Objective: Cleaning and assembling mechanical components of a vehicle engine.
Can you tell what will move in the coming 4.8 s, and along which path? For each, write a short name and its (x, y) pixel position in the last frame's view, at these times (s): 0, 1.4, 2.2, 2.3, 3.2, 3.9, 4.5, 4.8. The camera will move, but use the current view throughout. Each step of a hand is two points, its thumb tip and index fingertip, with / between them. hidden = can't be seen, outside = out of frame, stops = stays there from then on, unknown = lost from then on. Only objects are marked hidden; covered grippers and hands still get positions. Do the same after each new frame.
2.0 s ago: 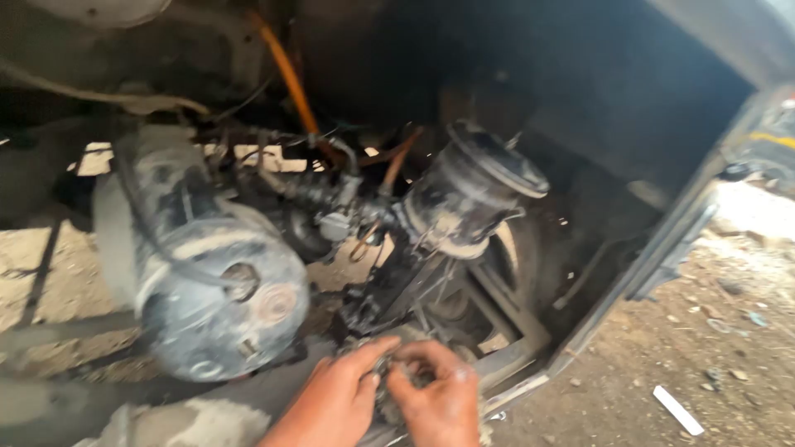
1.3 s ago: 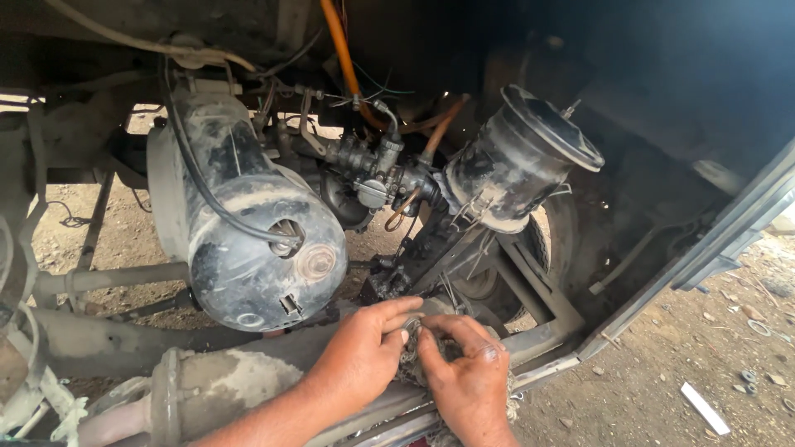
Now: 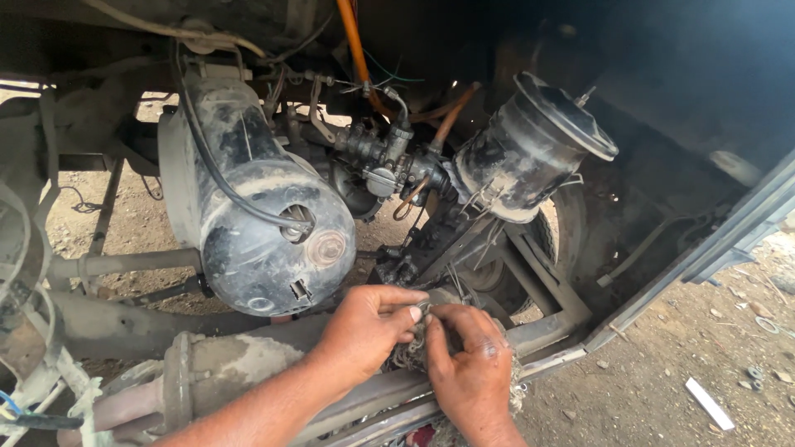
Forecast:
dirty grey frayed rag: (411, 350) (411, 352) (413, 352) (418, 351) (439, 357) (440, 362) stops
left hand: (417, 312)/(427, 300) (415, 308)/(416, 284) (417, 309)/(420, 288) (419, 309)/(422, 290) (411, 319)/(415, 305) (404, 323)/(405, 302) (411, 324)/(408, 312) (413, 322)/(413, 308)
right hand: (434, 320)/(437, 314) (430, 333)/(437, 318) (426, 328)/(435, 304) (425, 326)/(433, 313) (443, 328)/(445, 322) (434, 335)/(435, 329) stops

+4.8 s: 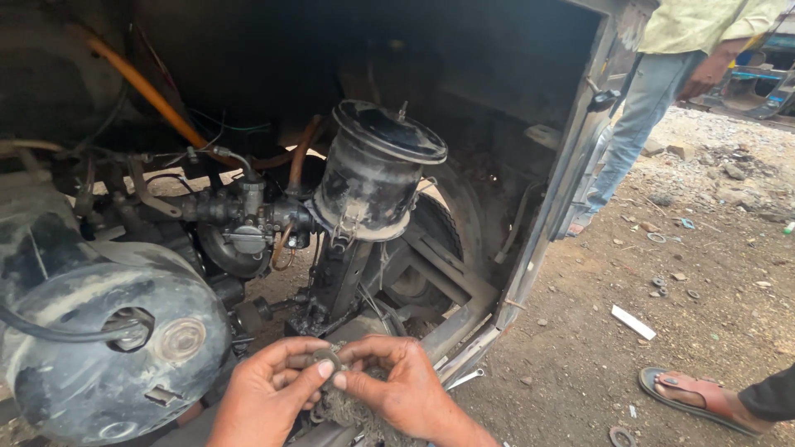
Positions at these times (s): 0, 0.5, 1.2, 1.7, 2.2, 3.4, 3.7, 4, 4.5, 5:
small round metal engine part: (327, 360) (330, 365) (324, 355) (317, 356) (331, 356) (298, 333) (302, 337) (303, 336) (299, 330) (318, 350)
dirty grey frayed rag: (349, 411) (351, 405) (339, 394) (338, 403) (366, 409) (353, 398) (352, 400) (351, 401) (354, 394) (354, 394)
left hand: (327, 368)/(327, 351) (337, 368)/(336, 358) (321, 355)/(333, 363) (317, 350)/(330, 355) (326, 353)/(342, 343) (296, 330)/(310, 321) (302, 333)/(313, 323) (304, 335)/(316, 325) (293, 326)/(308, 328) (323, 346)/(324, 347)
right hand: (337, 383)/(336, 368) (340, 372)/(341, 347) (333, 369)/(342, 362) (328, 382)/(328, 346) (350, 357)/(349, 347) (322, 340)/(320, 319) (315, 349)/(310, 319) (316, 347)/(316, 318) (319, 341)/(319, 319) (346, 322)/(348, 304)

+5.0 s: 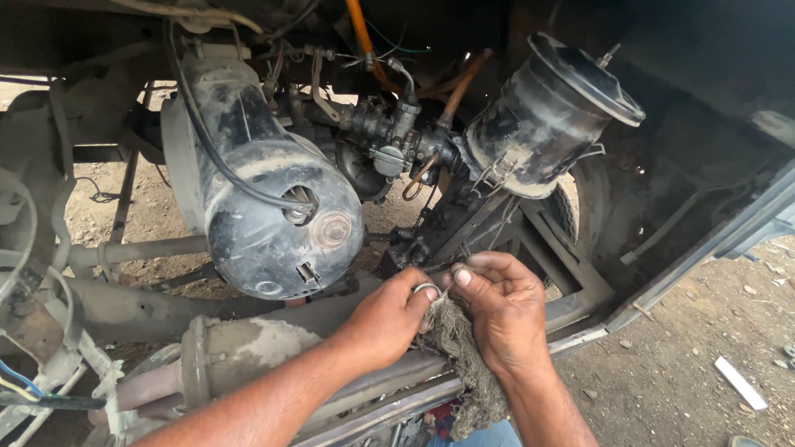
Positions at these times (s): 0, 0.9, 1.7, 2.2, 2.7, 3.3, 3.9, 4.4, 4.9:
small round metal engine part: (426, 294) (420, 270) (420, 274) stops
left hand: (434, 292)/(431, 294) (420, 264)/(431, 265) (426, 271)/(429, 268) (427, 273)/(431, 267) (424, 270)/(423, 262) (419, 271)/(419, 266) (421, 276)/(420, 268) (422, 276)/(419, 268) (426, 273)/(425, 275)
right hand: (466, 277)/(472, 260) (438, 285)/(445, 262) (434, 286)/(440, 242) (431, 286)/(452, 232) (438, 288)/(479, 215) (434, 289)/(479, 215) (438, 282)/(473, 220) stops

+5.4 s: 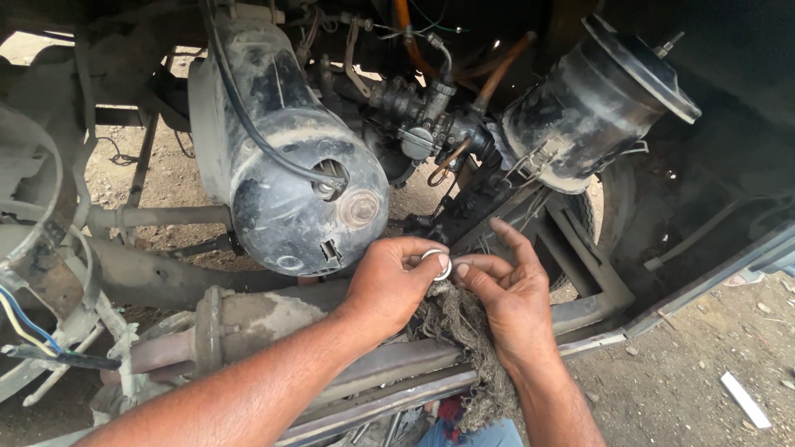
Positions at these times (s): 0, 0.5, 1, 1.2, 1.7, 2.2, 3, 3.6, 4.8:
small round metal engine part: (436, 264) (434, 263) (431, 264) (434, 264) (434, 267) (433, 267) (439, 273) (449, 283) hidden
left hand: (445, 259)/(447, 258) (444, 257)/(445, 255) (437, 257)/(440, 257) (436, 259)/(438, 256) (440, 260)/(440, 258) (440, 260)/(440, 257) (440, 263)/(442, 259) (453, 284)/(459, 269) (448, 320)/(452, 280)
right hand: (465, 271)/(490, 223) (465, 274)/(484, 228) (444, 291)/(445, 270) (442, 292)/(444, 276) (443, 291)/(450, 284) (445, 291)/(449, 279) (460, 280)/(467, 275) (490, 271)/(486, 267) (503, 270)/(502, 265)

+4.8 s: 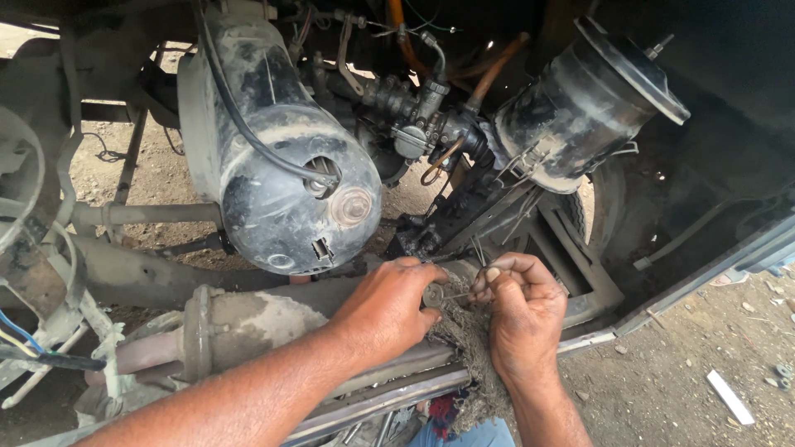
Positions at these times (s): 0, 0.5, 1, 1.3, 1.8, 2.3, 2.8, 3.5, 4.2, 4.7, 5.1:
small round metal engine part: hidden (436, 265) (433, 244) (433, 248) (430, 255) (429, 275) (424, 263) (431, 270) (430, 268) (432, 269) hidden
dirty grey frayed rag: (468, 339) (463, 336) (450, 335) (447, 338) (449, 330) (446, 330) (436, 326) (438, 329) (455, 331) (458, 339) (461, 342)
left hand: (437, 319)/(442, 280) (448, 287)/(444, 246) (447, 265)/(433, 222) (448, 270)/(435, 227) (440, 273)/(444, 238) (434, 293)/(441, 258) (421, 278)/(430, 249) (417, 280)/(435, 251) (431, 274)/(437, 249) (449, 291)/(450, 282) (449, 301)/(437, 309)
right hand: (493, 270)/(491, 265) (473, 274)/(473, 244) (437, 277)/(427, 271) (421, 299)/(428, 260) (454, 283)/(458, 267) (446, 285)/(446, 267) (438, 295)/(437, 261) (432, 298)/(432, 285) (462, 275)/(470, 269) (460, 280)/(451, 267) (507, 257)/(475, 243)

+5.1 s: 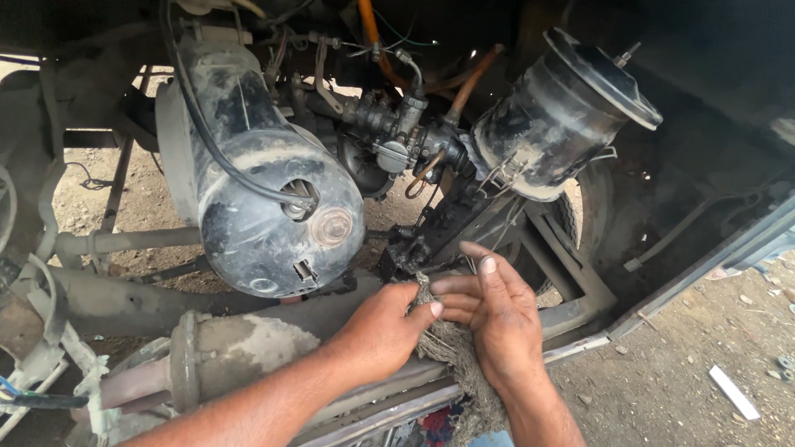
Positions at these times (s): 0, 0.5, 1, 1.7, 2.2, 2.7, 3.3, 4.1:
dirty grey frayed rag: (452, 348) (453, 344) (445, 329) (419, 294) (411, 297) (433, 307) (414, 300) (438, 311)
left hand: (439, 307)/(428, 316) (444, 308)/(411, 327) (431, 283)/(415, 316) (434, 279)/(432, 272) (426, 283)/(404, 252) (452, 303)/(406, 251) (418, 251)/(433, 275) (451, 330)/(444, 316)
right hand: (493, 261)/(462, 248) (484, 274)/(476, 250) (471, 343)/(479, 334) (463, 333)/(483, 274) (411, 381)/(408, 341) (456, 320)/(438, 295) (462, 334)/(452, 312) (450, 306)/(489, 251)

